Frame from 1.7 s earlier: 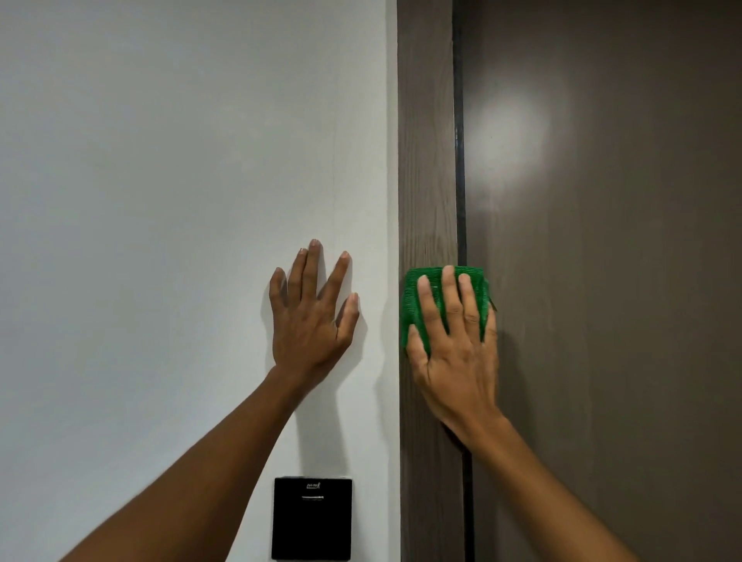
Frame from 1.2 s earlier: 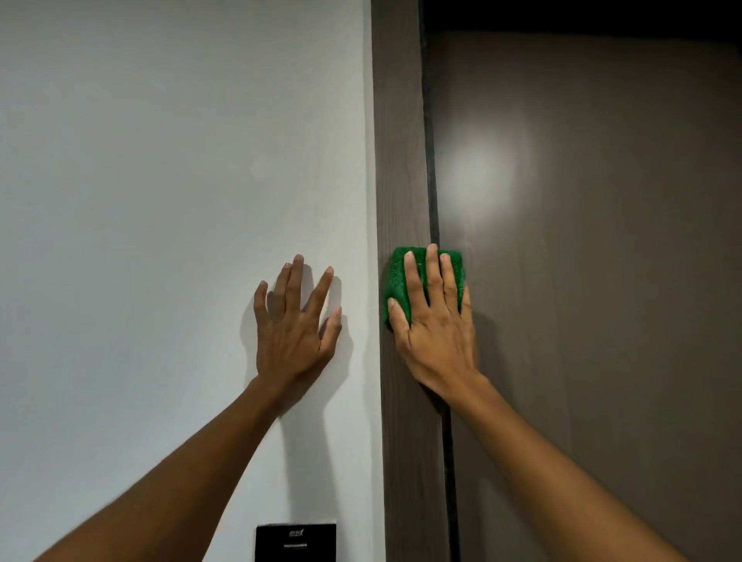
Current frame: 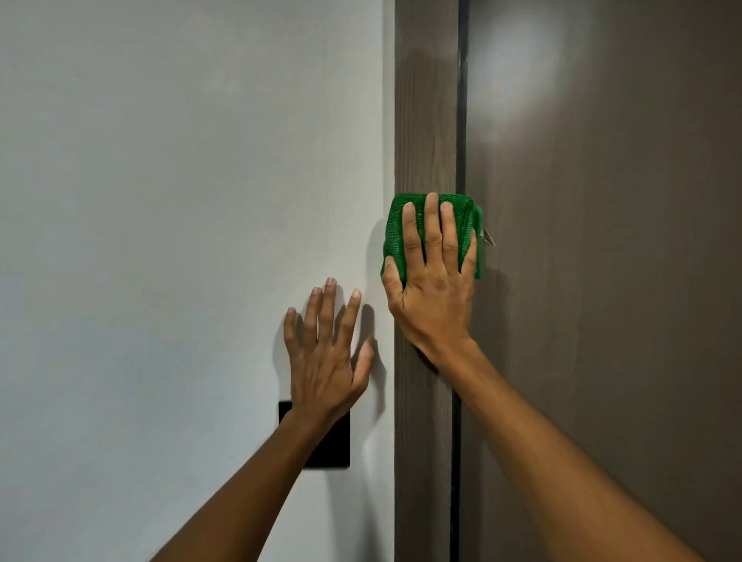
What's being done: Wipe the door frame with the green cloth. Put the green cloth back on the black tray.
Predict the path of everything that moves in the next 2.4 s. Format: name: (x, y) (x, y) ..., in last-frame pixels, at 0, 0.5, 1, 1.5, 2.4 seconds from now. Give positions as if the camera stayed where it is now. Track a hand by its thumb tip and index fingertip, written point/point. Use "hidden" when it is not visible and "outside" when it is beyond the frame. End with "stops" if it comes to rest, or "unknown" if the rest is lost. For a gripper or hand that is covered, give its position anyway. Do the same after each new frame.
green cloth: (431, 238) (429, 406) (433, 463) outside hidden
left hand: (367, 343)/(350, 293) (364, 357)/(352, 311) (415, 475)/(391, 450) outside unknown
right hand: (393, 260)/(413, 210) (389, 428)/(416, 380) (430, 470)/(486, 428) outside unknown

